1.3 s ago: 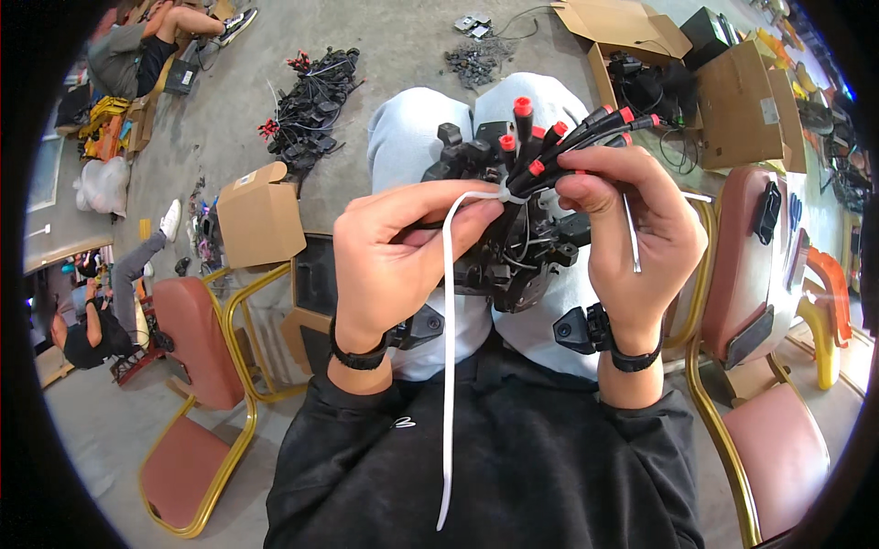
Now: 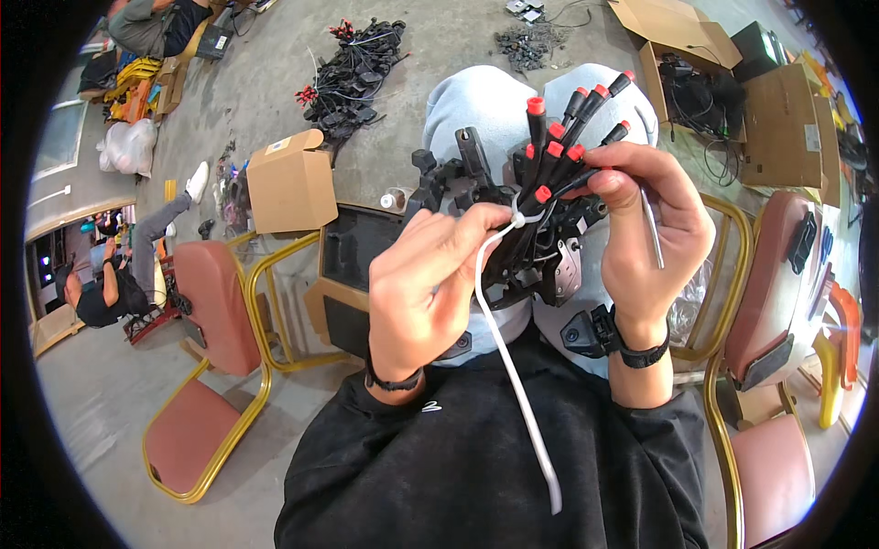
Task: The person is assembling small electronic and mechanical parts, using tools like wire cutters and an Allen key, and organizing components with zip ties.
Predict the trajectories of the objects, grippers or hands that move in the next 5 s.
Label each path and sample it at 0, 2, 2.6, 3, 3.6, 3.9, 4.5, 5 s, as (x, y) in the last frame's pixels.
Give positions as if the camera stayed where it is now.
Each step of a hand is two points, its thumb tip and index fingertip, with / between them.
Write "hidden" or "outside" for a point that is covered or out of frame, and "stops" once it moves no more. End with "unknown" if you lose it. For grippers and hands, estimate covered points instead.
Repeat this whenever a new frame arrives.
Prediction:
zip-tied bundle of black parts with red connectors: (522, 220) (576, 239) (264, 210) (330, 163) (370, 166) (370, 166) hidden hidden
silver Allen key: (652, 229) (740, 233) (304, 3) hidden hidden hidden (624, 12) (670, 27)
black plastic lever assembly with cable: hidden (394, 353) (373, 391) (377, 393) (327, 337) (250, 291) outside (727, 5)
left hand: (490, 247)/(497, 208) (347, 326)/(355, 312) (334, 308)/(354, 332) (352, 325)/(368, 345) (291, 326)/(314, 317) (181, 292)/(215, 294) unknown
right hand: (605, 171)/(601, 156) (715, 143)/(676, 171) (212, 113)/(266, 91) (310, 134)/(340, 123) (363, 117)/(373, 114) (302, 133)/(308, 133) (594, 39)/(527, 9) (747, 16)/(734, 27)

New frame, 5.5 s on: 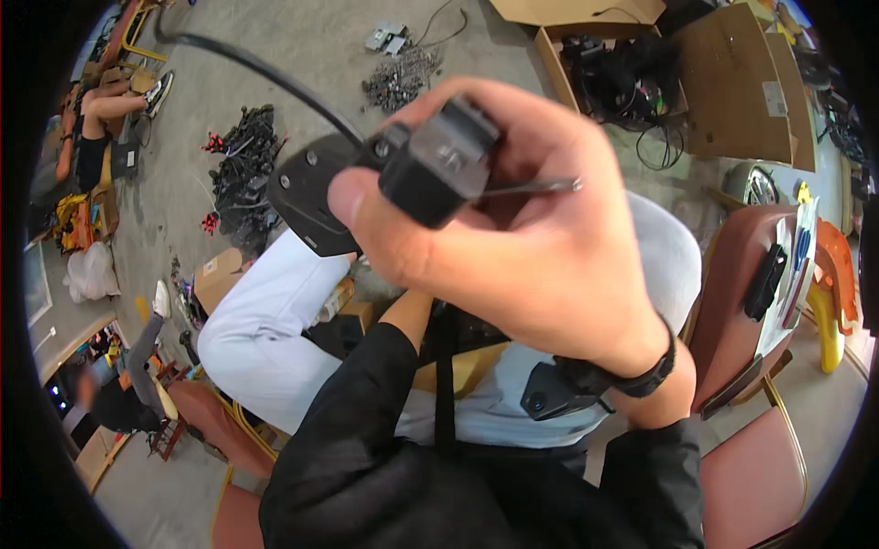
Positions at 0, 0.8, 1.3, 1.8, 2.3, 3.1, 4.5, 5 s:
silver Allen key: (529, 188) hidden hidden hidden hidden (304, 310) (239, 280) (244, 285)
black plastic lever assembly with cable: (378, 176) (411, 100) (314, 262) (261, 366) (279, 308) (252, 251) (256, 238) (270, 239)
pliers with green and yellow handles: (409, 213) (312, 148) (231, 282) (253, 304) (266, 290) (260, 296) (260, 278) (266, 279)
left hand: (464, 247)/(428, 230) (307, 181)/(301, 165) (264, 300)/(248, 261) (264, 314)/(217, 292) (275, 307)/(236, 280) (297, 289)/(285, 278) (279, 279)/(253, 268) (280, 278)/(249, 267)
right hand: (382, 213)/(406, 170) (463, 45)/(453, 103) (323, 196)/(321, 222) (241, 327)/(275, 345) (235, 298)/(262, 314) (267, 337)/(255, 275) (244, 271)/(270, 299) (247, 267)/(276, 311)

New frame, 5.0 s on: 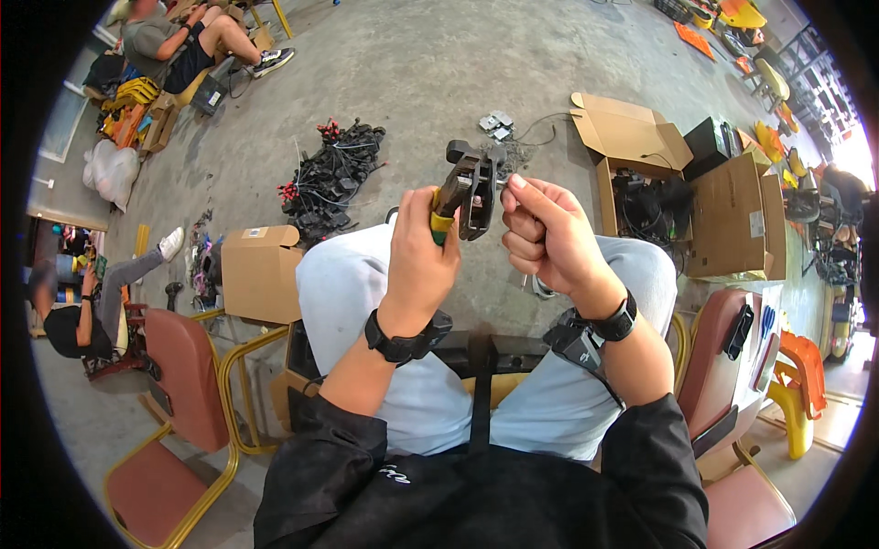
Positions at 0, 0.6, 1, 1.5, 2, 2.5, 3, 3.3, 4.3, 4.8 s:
silver Allen key: (505, 185) (505, 192) (513, 179) (526, 236) (508, 234) (502, 190) (516, 191) (511, 189) (495, 187) (502, 181)
left hand: (456, 220)/(444, 197) (486, 234)/(474, 224) (479, 226)/(473, 220) (447, 232)/(444, 195) (447, 226)/(453, 193) (450, 230)/(450, 204) (479, 232)/(469, 222) (475, 221)/(467, 215) (478, 229)/(470, 224) (473, 223)/(466, 216)
right hand: (523, 175)/(518, 211) (514, 199)/(525, 202) (526, 182)/(514, 202) (525, 175)/(522, 213) (520, 185)/(508, 222) (510, 193)/(505, 215) (508, 197)/(508, 199) (508, 188)/(495, 214) (508, 199)/(515, 197) (519, 174)/(498, 210)

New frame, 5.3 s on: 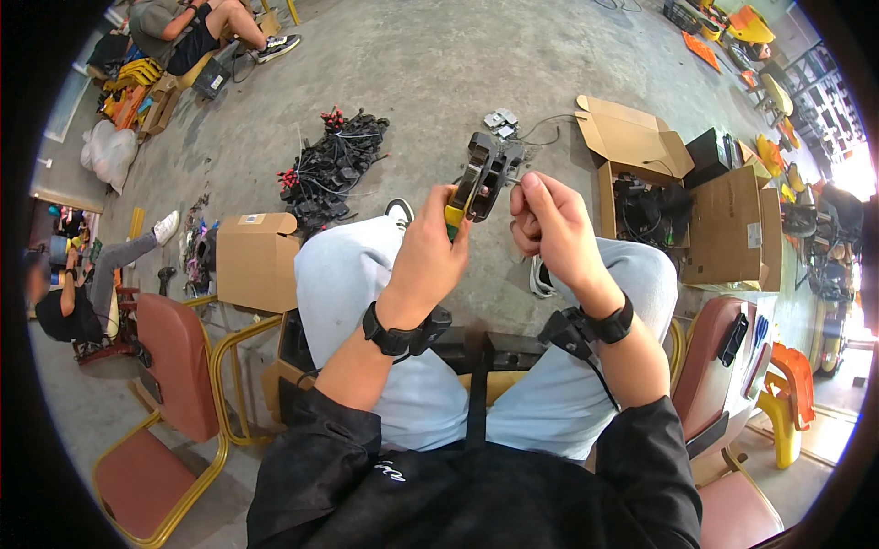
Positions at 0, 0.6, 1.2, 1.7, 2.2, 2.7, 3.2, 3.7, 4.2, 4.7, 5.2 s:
silver Allen key: (515, 181) (510, 180) (510, 186) (507, 182) (521, 210) (511, 189) (509, 183) (507, 186) (509, 188) (512, 187) (516, 208)
left hand: (466, 217)/(459, 199) (483, 219)/(476, 211) (475, 222)/(468, 206) (477, 215)/(470, 206) (474, 213)/(463, 196) (483, 224)/(477, 211) (466, 222)/(467, 197) (466, 219)/(460, 184) (466, 223)/(461, 191) (488, 230)/(481, 219) (474, 225)/(465, 206)
right hand: (529, 178)/(518, 211) (525, 180)/(510, 211) (518, 193)/(522, 212) (528, 178)/(507, 209) (536, 172)/(518, 206) (517, 200)/(523, 208) (521, 186)/(505, 207) (518, 190)/(504, 211) (519, 193)/(505, 215) (520, 202)/(518, 205) (529, 183)/(508, 214)

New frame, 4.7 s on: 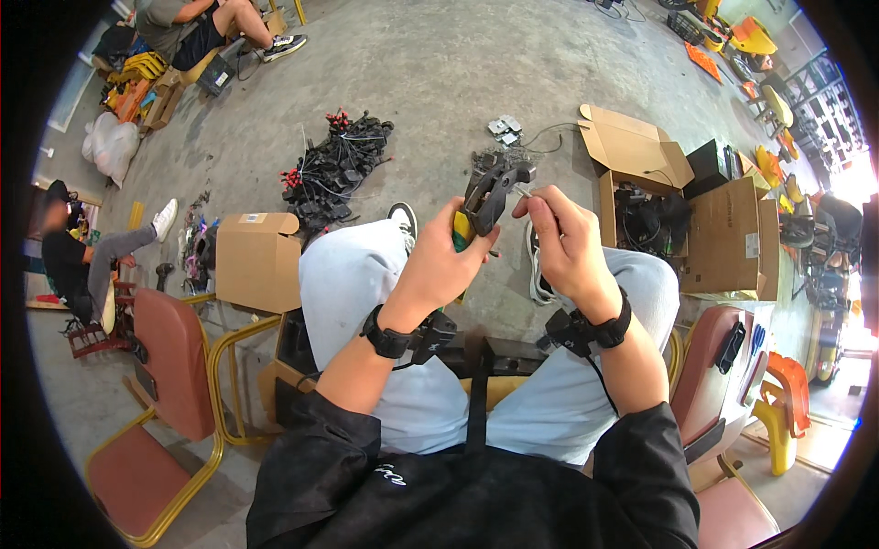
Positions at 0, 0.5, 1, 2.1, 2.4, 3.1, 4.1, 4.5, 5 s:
silver Allen key: (523, 194) (526, 215) (518, 194) (532, 219) (521, 202) (516, 186) (500, 199) (507, 200) (514, 202)
black plastic lever assembly with cable: (494, 195) (492, 189) (493, 195) (494, 189) (487, 186) (483, 190) (466, 195) (483, 202) (483, 198)
pliers with green and yellow handles: (463, 225) (462, 222) (464, 225) (464, 219) (461, 222) (455, 222) (441, 223) (451, 232) (454, 228)
left hand: (496, 235)/(489, 224) (482, 230)/(474, 210) (492, 231)/(481, 223) (472, 227)/(467, 196) (477, 224)/(470, 203) (490, 228)/(484, 217) (456, 229)/(451, 212) (480, 237)/(477, 220) (481, 236)/(480, 220)
right hand: (531, 208)/(528, 211) (540, 190)/(518, 220) (519, 206)/(530, 207) (538, 191)/(535, 217) (533, 187)/(520, 216) (532, 186)/(514, 217) (514, 203)/(499, 235) (516, 212)/(505, 221) (517, 222)/(518, 228)

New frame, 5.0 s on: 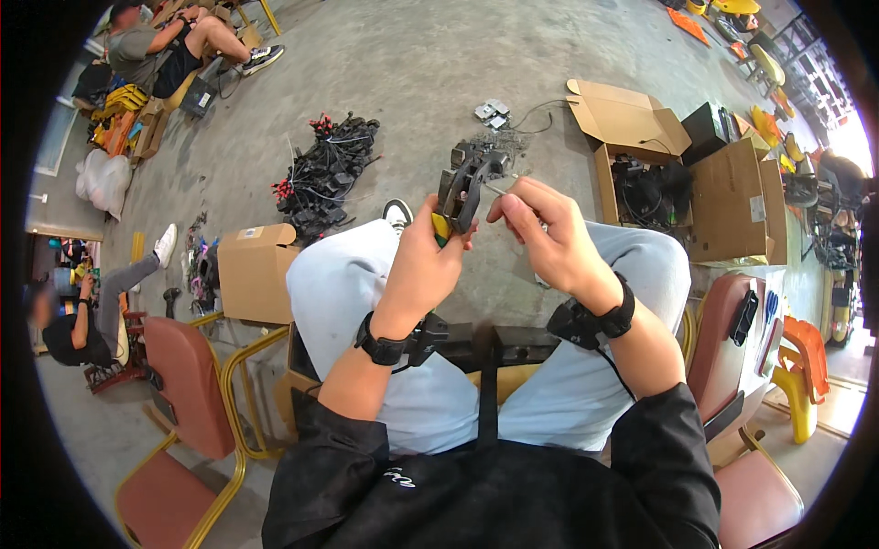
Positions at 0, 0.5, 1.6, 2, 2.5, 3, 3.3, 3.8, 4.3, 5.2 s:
silver Allen key: (497, 191) (513, 221) (515, 242) (559, 170) (511, 232) (545, 183) (495, 195) (509, 230) (525, 258) (509, 221)
left hand: (469, 228)/(467, 212) (459, 222)/(451, 207) (454, 221)/(447, 195) (470, 226)/(463, 201) (462, 222)/(454, 200) (464, 229)/(463, 202) (462, 225)/(463, 200) (468, 220)/(462, 202) (448, 223)/(449, 188) (461, 217)/(452, 198)
right hand: (502, 212)/(505, 217) (514, 183)/(503, 232) (522, 184)/(520, 226) (508, 202)/(520, 202) (517, 184)/(508, 233) (503, 202)/(516, 204) (505, 199)/(498, 234) (523, 184)/(513, 238) (530, 186)/(534, 233) (521, 189)/(513, 243)

